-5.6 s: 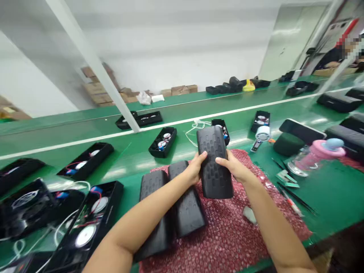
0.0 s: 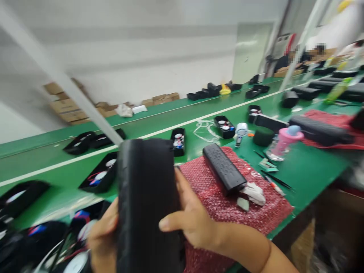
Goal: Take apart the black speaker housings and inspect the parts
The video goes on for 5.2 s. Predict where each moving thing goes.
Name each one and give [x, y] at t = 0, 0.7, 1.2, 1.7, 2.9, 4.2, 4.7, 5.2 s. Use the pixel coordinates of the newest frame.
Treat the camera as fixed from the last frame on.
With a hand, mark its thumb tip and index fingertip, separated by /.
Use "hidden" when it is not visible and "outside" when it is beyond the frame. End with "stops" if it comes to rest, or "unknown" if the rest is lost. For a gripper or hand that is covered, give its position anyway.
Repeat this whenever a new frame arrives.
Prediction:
black patterned speaker housing: [149, 209] [156, 206] [156, 207] [156, 207] [163, 212] [168, 144] [177, 141] [177, 141]
open black speaker shell with drivers: [179, 141] [179, 141] [179, 141] [179, 141] [179, 141] [179, 141] [186, 134] [184, 156]
left hand: [121, 219]/[128, 190] [127, 211]/[144, 187] [125, 212]/[143, 185] [124, 211]/[140, 180] [139, 239]/[134, 181] [150, 180]/[150, 179] [150, 180]/[152, 180] [145, 177]/[141, 174]
right hand: [155, 238]/[161, 171] [157, 218]/[165, 171] [157, 219]/[164, 171] [157, 217]/[164, 170] [175, 189]/[172, 169] [166, 138]/[170, 139] [190, 133]/[197, 129] [192, 162]/[204, 134]

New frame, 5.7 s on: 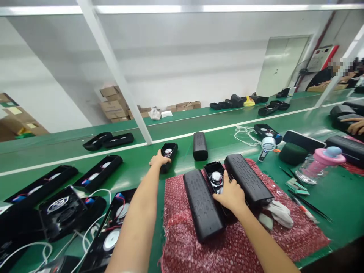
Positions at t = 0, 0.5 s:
open black speaker shell with drivers: [167, 155] [164, 205]
left hand: [171, 161]/[159, 151] [169, 210]/[134, 194]

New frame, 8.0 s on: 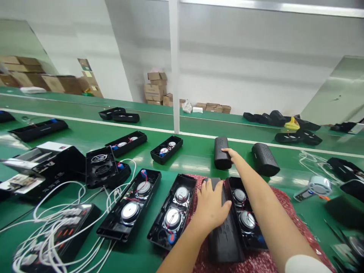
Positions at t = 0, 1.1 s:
black patterned speaker housing: [222, 152] [257, 166]
left hand: [229, 202]/[221, 181] [207, 225]/[206, 212]
right hand: [222, 144]/[222, 146] [251, 213]/[245, 193]

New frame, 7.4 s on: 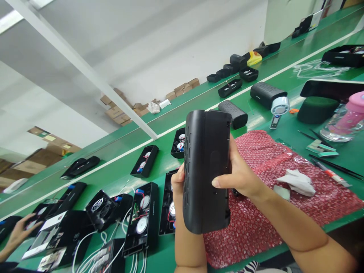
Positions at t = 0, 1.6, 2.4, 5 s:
black patterned speaker housing: [207, 171] [211, 172] [215, 165] [193, 155]
right hand: [209, 182]/[220, 125] [220, 183]/[220, 122] [217, 156]/[222, 124] [213, 194]/[229, 126]

